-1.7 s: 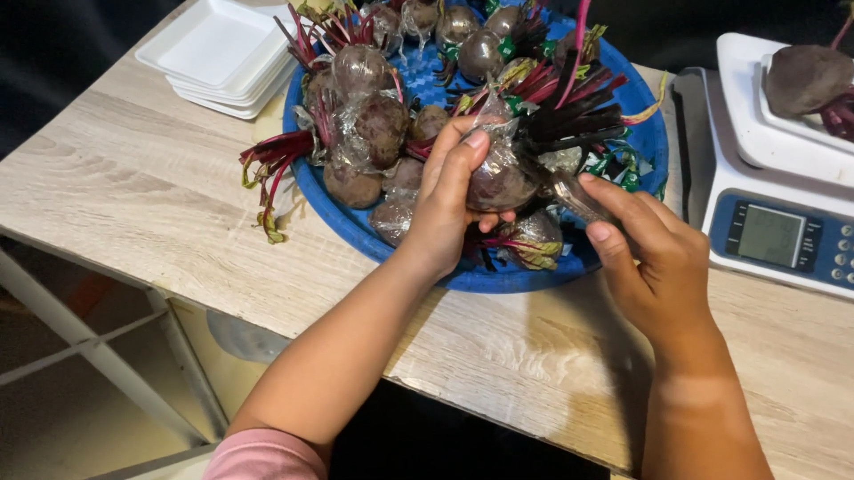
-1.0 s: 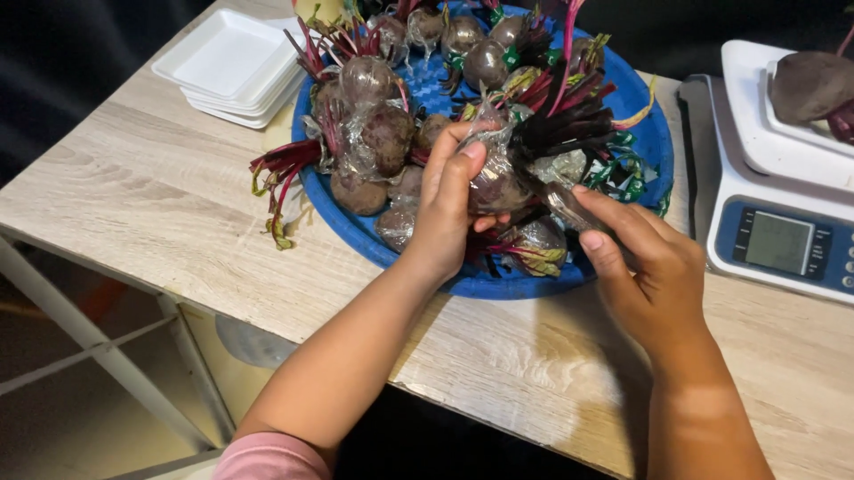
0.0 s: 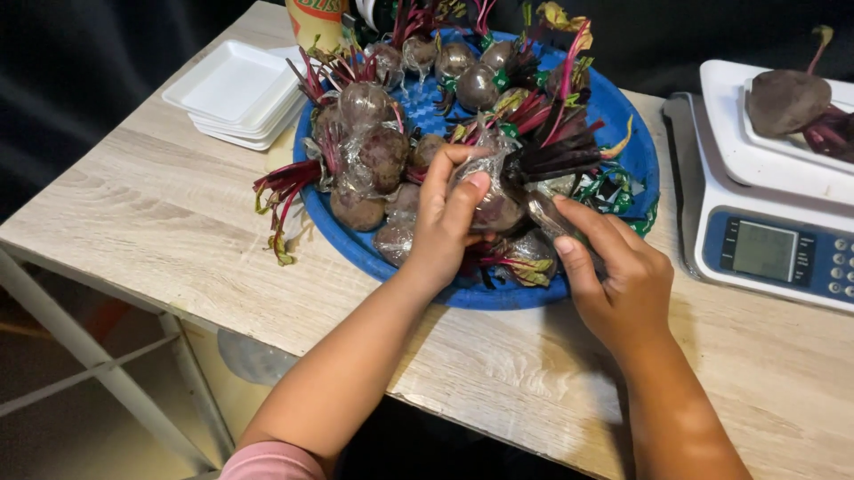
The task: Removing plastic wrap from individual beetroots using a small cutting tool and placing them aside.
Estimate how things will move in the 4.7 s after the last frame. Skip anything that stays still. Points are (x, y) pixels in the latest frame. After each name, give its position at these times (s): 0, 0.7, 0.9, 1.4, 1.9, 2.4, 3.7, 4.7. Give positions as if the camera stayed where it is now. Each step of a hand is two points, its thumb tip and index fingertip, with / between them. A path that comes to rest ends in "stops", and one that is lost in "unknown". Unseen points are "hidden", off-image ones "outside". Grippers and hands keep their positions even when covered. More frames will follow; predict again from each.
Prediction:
plastic-wrapped beetroot with long stems: (492, 195) (489, 183) (488, 176) (484, 185) (470, 180) (496, 188) (508, 182) (501, 186)
utility knife: (551, 220) (591, 191) (576, 204) (615, 328) (504, 362) (657, 231) (470, 263) (517, 270)
left hand: (480, 175)/(484, 151) (484, 166)/(476, 148) (504, 176)/(480, 139) (465, 159)/(471, 133) (443, 150)/(458, 134) (464, 156)/(476, 138) (501, 179)/(489, 145) (505, 194)/(482, 141)
right hand: (562, 235)/(555, 201) (604, 216)/(607, 182) (589, 224)/(582, 192) (571, 345)/(584, 337) (507, 378)/(511, 343) (628, 244)/(637, 203) (491, 254)/(483, 239) (537, 227)/(521, 229)

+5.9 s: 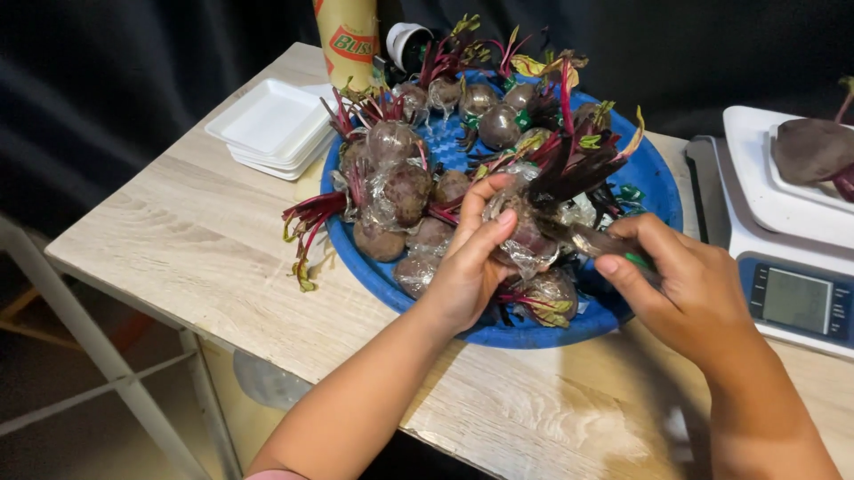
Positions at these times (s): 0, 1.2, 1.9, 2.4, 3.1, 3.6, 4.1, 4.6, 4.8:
plastic-wrapped beetroot with long stems: (522, 232) (518, 222) (511, 220) (501, 213) (512, 223) (516, 223) (514, 236) (516, 238) (506, 232)
utility knife: (600, 245) (588, 241) (586, 236) (625, 222) (611, 245) (660, 218) (602, 252) (623, 248) (613, 258)
left hand: (512, 215)/(510, 181) (525, 225)/(506, 185) (541, 237)/(502, 192) (524, 217)/(489, 187) (550, 243)/(504, 191) (547, 241)/(506, 191) (473, 198)/(515, 191) (485, 198)/(546, 212) (459, 185)/(546, 207)
right hand: (607, 262)/(615, 242) (579, 251)/(602, 237) (577, 249)/(610, 238) (638, 233)/(632, 249) (618, 252)/(626, 266) (668, 229)/(681, 236) (616, 267)/(613, 263) (634, 264)/(627, 253) (623, 276)/(616, 255)

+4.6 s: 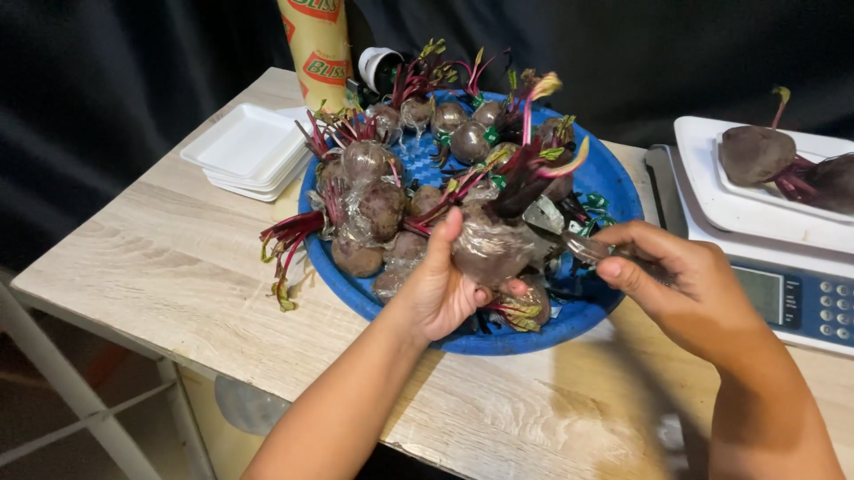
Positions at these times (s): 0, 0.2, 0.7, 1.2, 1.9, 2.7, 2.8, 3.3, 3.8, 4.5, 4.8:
left hand: (459, 209)/(518, 220) (434, 198)/(518, 216) (436, 195)/(504, 216) (480, 218)/(510, 243) (478, 216)/(487, 233) (479, 221)/(483, 238) (474, 221)/(501, 237) (469, 218)/(496, 237) (474, 222)/(493, 239) (478, 225)/(479, 247) (482, 227)/(472, 240)
right hand: (602, 265)/(595, 255) (593, 277)/(586, 258) (625, 268)/(610, 252) (624, 243)/(623, 294) (604, 259)/(596, 256) (588, 275)/(590, 250) (579, 278)/(590, 247) (594, 273)/(590, 252) (600, 267)/(589, 264) (604, 268)/(597, 270) (594, 278)/(591, 267)

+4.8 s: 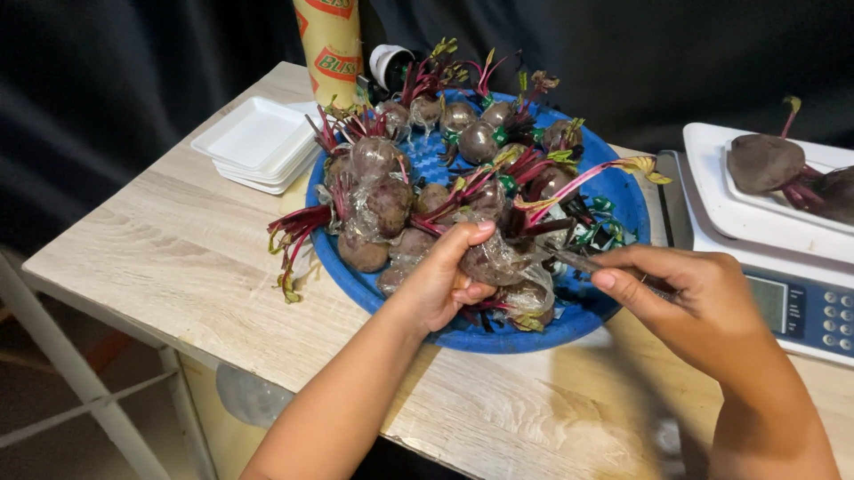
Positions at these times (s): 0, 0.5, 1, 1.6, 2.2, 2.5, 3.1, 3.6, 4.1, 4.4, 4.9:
plastic-wrapped beetroot with long stems: (495, 255) (504, 253) (503, 246) (501, 232) (495, 233) (493, 221) (492, 232) (494, 233) (499, 241) (481, 228) (469, 211)
utility knife: (590, 267) (588, 260) (574, 259) (606, 231) (591, 252) (579, 253) (575, 252) (577, 255) (577, 248) (622, 236) (562, 380)
left hand: (488, 227)/(477, 239) (515, 254)/(502, 240) (518, 250)/(504, 237) (508, 226)/(486, 227) (506, 248)/(485, 227) (507, 240)/(488, 195) (503, 240)/(487, 198) (504, 241)/(478, 198) (507, 241)/(489, 212) (496, 231)/(469, 203) (457, 213)/(453, 216)
right hand: (598, 280)/(595, 270) (606, 264)/(619, 303) (582, 252)/(603, 307) (614, 236)/(606, 255) (588, 265)/(590, 252) (575, 262)/(590, 246) (563, 259)/(587, 243) (558, 258)/(582, 242) (557, 252)/(588, 232) (613, 247)/(624, 230) (571, 395)/(561, 368)

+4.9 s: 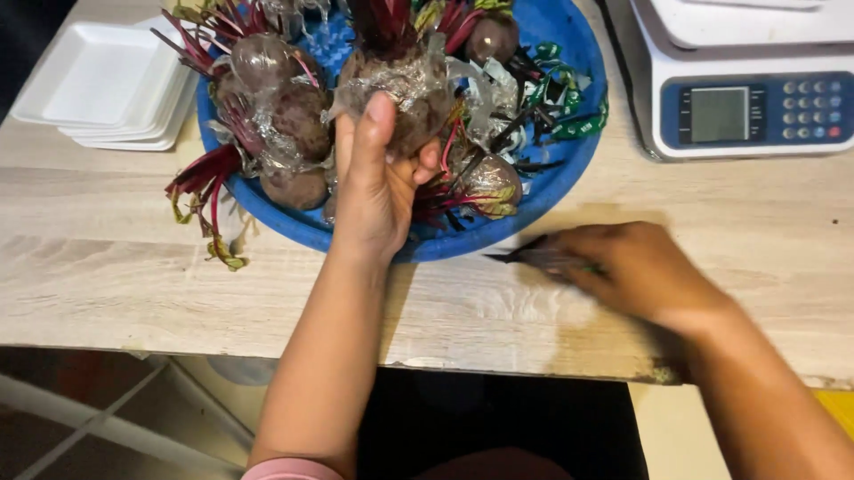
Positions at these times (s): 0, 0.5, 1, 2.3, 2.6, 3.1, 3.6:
plastic-wrapped beetroot with long stems: (398, 100) (409, 103) (405, 114) (435, 118) (411, 106) (422, 116) (415, 109)
utility knife: (547, 259) (543, 275) (632, 70) (553, 85) (547, 91) (532, 82) (506, 90)
left hand: (382, 105)/(381, 113) (369, 86)/(366, 57) (353, 78)/(424, 106) (434, 108)/(417, 76) (441, 122)/(376, 59) (447, 119)/(408, 67) (452, 119)/(389, 74)
right hand: (559, 271)/(543, 248) (559, 290)/(539, 262) (623, 102)/(635, 53) (561, 104)/(557, 86) (550, 119)/(543, 93) (551, 106)/(538, 75) (522, 107)/(503, 96)

